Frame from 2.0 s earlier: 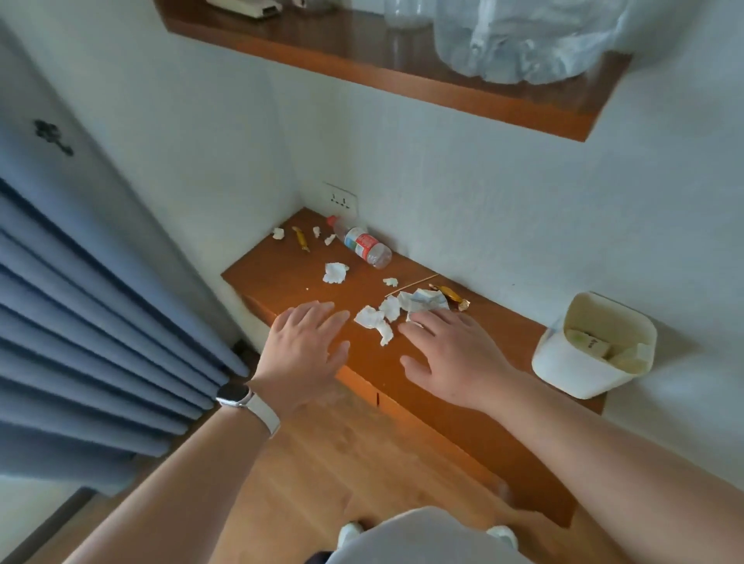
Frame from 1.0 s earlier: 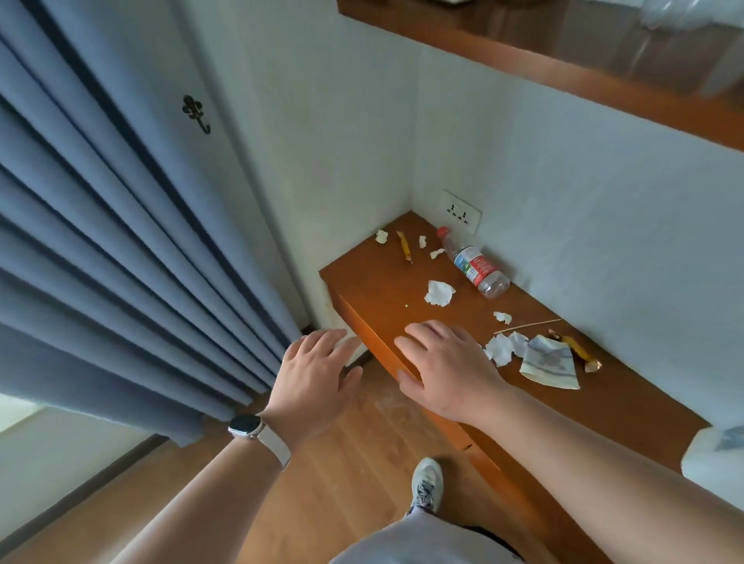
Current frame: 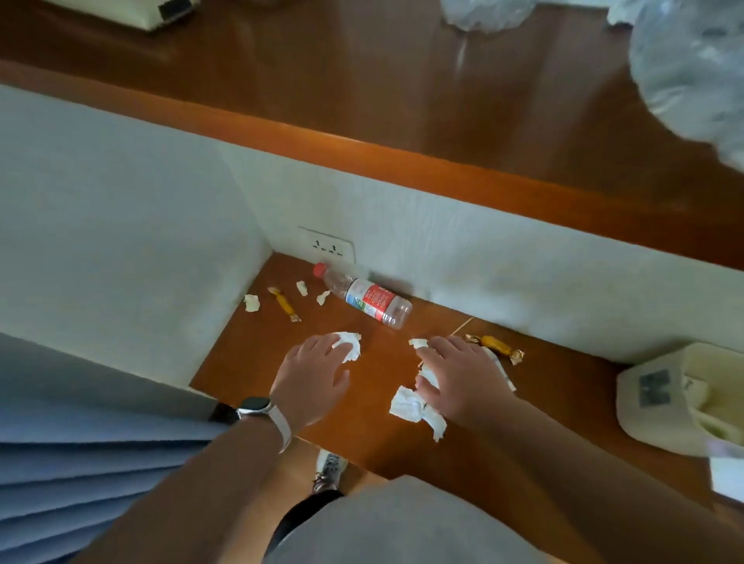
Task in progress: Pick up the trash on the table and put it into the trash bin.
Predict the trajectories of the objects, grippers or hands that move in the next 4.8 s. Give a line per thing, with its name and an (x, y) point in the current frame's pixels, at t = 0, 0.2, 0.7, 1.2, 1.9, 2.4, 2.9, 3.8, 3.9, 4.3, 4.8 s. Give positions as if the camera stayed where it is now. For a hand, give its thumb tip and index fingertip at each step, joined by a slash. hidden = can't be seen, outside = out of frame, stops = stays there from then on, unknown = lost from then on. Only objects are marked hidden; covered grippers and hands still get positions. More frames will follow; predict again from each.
crumpled white tissue: (350, 345) (350, 345) (351, 360) (337, 367) (361, 362) (440, 387) (664, 523) (685, 432) (696, 412) (710, 382) (729, 377)
white tissue piece: (429, 374) (429, 374) (429, 374) (418, 385) (445, 403) (513, 442) outside outside outside outside outside
left hand: (350, 369)/(349, 349) (347, 365)/(351, 343) (341, 368)/(356, 350) (330, 358)/(341, 357) (357, 355)/(362, 359) (440, 386)/(446, 382) (672, 530)/(672, 531) (697, 437)/(698, 441) (703, 416)/(702, 420) (720, 383)/(716, 381) (737, 375)/(737, 379)
right hand: (414, 376)/(416, 348) (411, 386)/(418, 364) (394, 405)/(406, 380) (397, 405)/(401, 388) (438, 399)/(438, 392) (518, 438)/(515, 429) outside outside outside outside outside

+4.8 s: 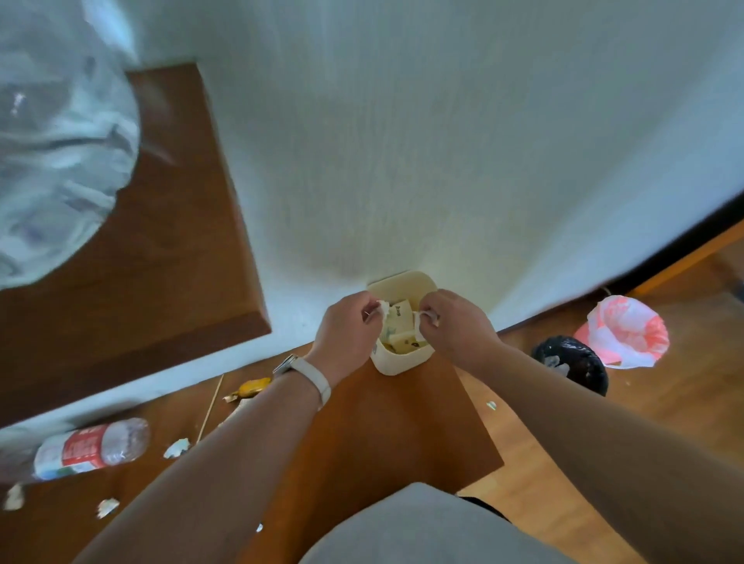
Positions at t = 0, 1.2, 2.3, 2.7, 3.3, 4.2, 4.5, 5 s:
white tissue piece: hidden hidden (233, 511) (235, 459) (353, 339) hidden hidden hidden
narrow white tissue scrap: (259, 528) hidden (258, 532) (282, 465) (402, 334) hidden hidden hidden
left hand: (380, 308)/(383, 309) (257, 471)/(244, 439) (193, 529)/(201, 522) (219, 471)/(222, 459) (346, 344)/(352, 341) (361, 335)/(348, 312) (298, 402)/(278, 374) (211, 482)/(199, 455)
right hand: (424, 313)/(422, 310) (318, 435)/(304, 407) (252, 538)/(239, 533) (273, 478)/(268, 465) (402, 339)/(405, 340) (397, 316)/(392, 301) (351, 360)/(339, 335) (280, 397)/(269, 379)

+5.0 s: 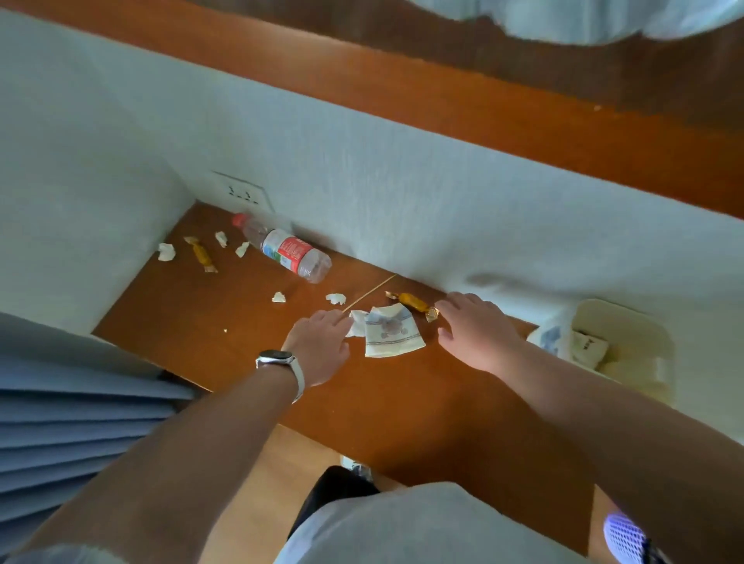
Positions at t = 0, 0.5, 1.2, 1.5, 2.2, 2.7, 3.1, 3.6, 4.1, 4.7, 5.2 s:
white tissue piece: (357, 323) (360, 335) (357, 329) (421, 317) hidden hidden hidden hidden hidden hidden hidden
yellow candy wrapper: (413, 302) (406, 300) (428, 326) (478, 307) (644, 380) hidden hidden hidden hidden hidden hidden
small white tissue wad: (336, 299) (336, 299) (336, 299) (336, 299) (336, 299) (336, 299) (336, 299) (336, 299) (336, 299) (332, 308) (328, 315)
thin wooden skewer: (367, 294) (367, 294) (367, 294) (367, 294) (367, 294) (367, 294) (367, 294) (367, 294) (367, 294) (365, 310) (364, 312)
left hand: (350, 339)/(352, 315) (354, 337)/(359, 315) (354, 331)/(357, 328) (415, 317)/(419, 312) (612, 352)/(614, 344) (561, 355)/(560, 334) (445, 353)/(443, 311) (309, 327)/(314, 299) (306, 317)/(338, 286) (326, 307)/(329, 304) (324, 310)/(333, 297)
right hand: (439, 325)/(437, 305) (413, 317)/(408, 296) (433, 331)/(434, 326) (490, 315)/(485, 307) (668, 393)/(660, 394) (628, 379)/(623, 370) (513, 369)/(503, 322) (385, 359)/(387, 323) (342, 329)/(346, 312) (347, 315)/(344, 317) (346, 320)/(336, 318)

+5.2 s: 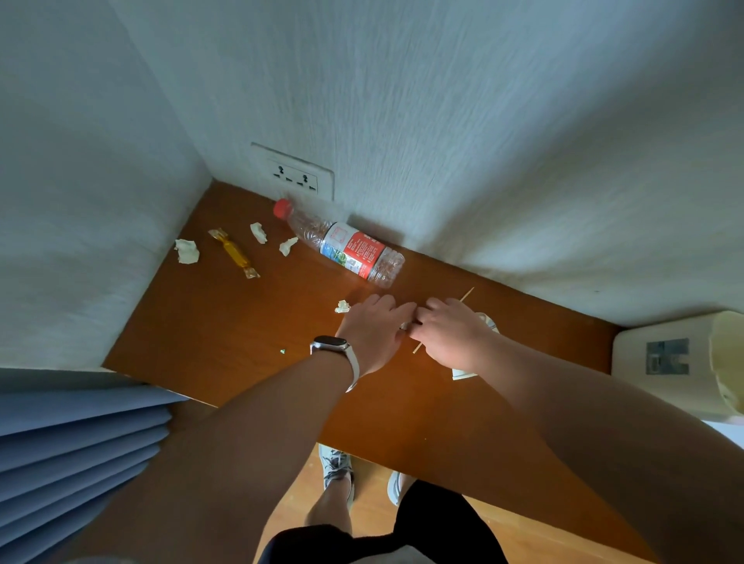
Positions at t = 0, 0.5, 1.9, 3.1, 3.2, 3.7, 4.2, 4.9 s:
small white tissue wad: (405, 326) (395, 329) (561, 318) hidden hidden hidden hidden hidden
thin wooden skewer: (443, 320) (443, 322) (656, 314) hidden hidden hidden hidden hidden
left hand: (405, 322)/(413, 305) (397, 327)/(394, 320) (571, 325)/(569, 309) outside (743, 376)/(730, 340) (612, 372)/(599, 335) (425, 362)/(416, 326) (346, 315)/(345, 299)
right hand: (428, 332)/(411, 327) (428, 337)/(410, 330) (658, 333)/(665, 334) outside outside (719, 395)/(695, 373) (519, 400)/(512, 354) (472, 334)/(476, 315)

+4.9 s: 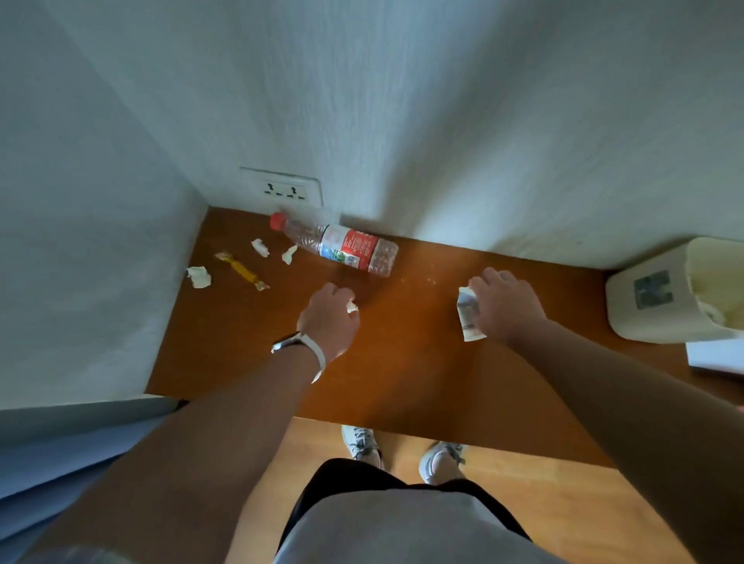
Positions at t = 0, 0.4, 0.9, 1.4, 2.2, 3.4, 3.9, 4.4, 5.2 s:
tiny white tissue wad: (351, 307) (371, 323) (515, 304) (734, 288) (727, 292) hidden hidden hidden hidden
flattened paper cup: (471, 314) (478, 354) (584, 342) outside outside outside outside outside outside
left hand: (354, 308)/(351, 293) (375, 317)/(376, 314) (527, 301)/(528, 294) outside outside/(740, 282) (731, 288)/(718, 280) (725, 293)/(713, 280) (713, 295)/(704, 267) (403, 327)/(398, 291)
right hand: (471, 303)/(472, 285) (474, 339)/(473, 321) (598, 323)/(600, 308) outside outside outside (743, 321)/(704, 304) outside/(741, 291) (476, 321)/(464, 275)

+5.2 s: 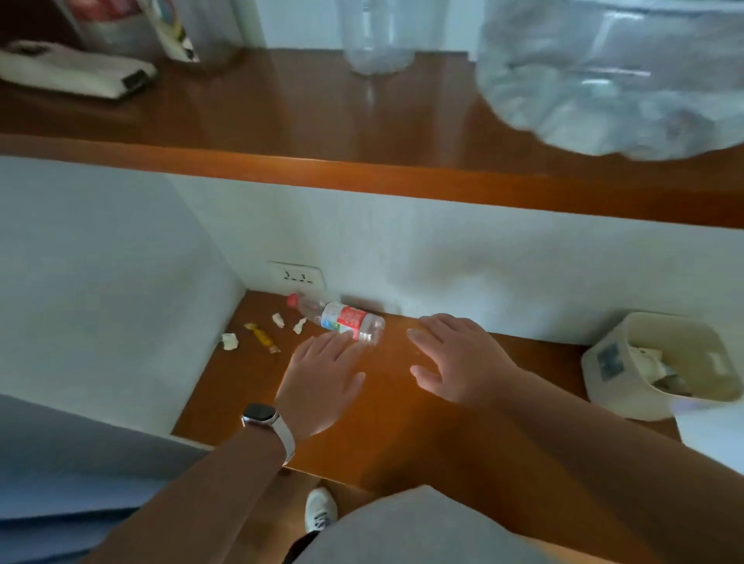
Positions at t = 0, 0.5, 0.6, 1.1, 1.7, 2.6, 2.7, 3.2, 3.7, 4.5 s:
small crumpled white tissue: (229, 341) (229, 341) (229, 341) (229, 341) (244, 369) (278, 376) (286, 369) (423, 339) (607, 338) (651, 362)
yellow candy wrapper: (263, 337) (263, 337) (263, 337) (263, 337) (258, 345) (332, 348) (339, 345) (485, 330) (679, 357) hidden
left hand: (363, 374)/(362, 347) (224, 366)/(226, 344) (222, 362)/(223, 345) (234, 362)/(238, 342) (230, 369)/(236, 362) (269, 372)/(274, 368) (278, 364)/(282, 362) (429, 339)/(425, 331) (621, 337)/(614, 338) (671, 365)/(662, 344)
right hand: (412, 367)/(410, 334) (282, 378)/(293, 349) (278, 385)/(289, 358) (258, 352)/(264, 328) (258, 350)/(262, 346) (330, 357)/(333, 350) (337, 352)/(342, 345) (491, 342)/(495, 342) (694, 371)/(694, 365) (722, 380)/(712, 378)

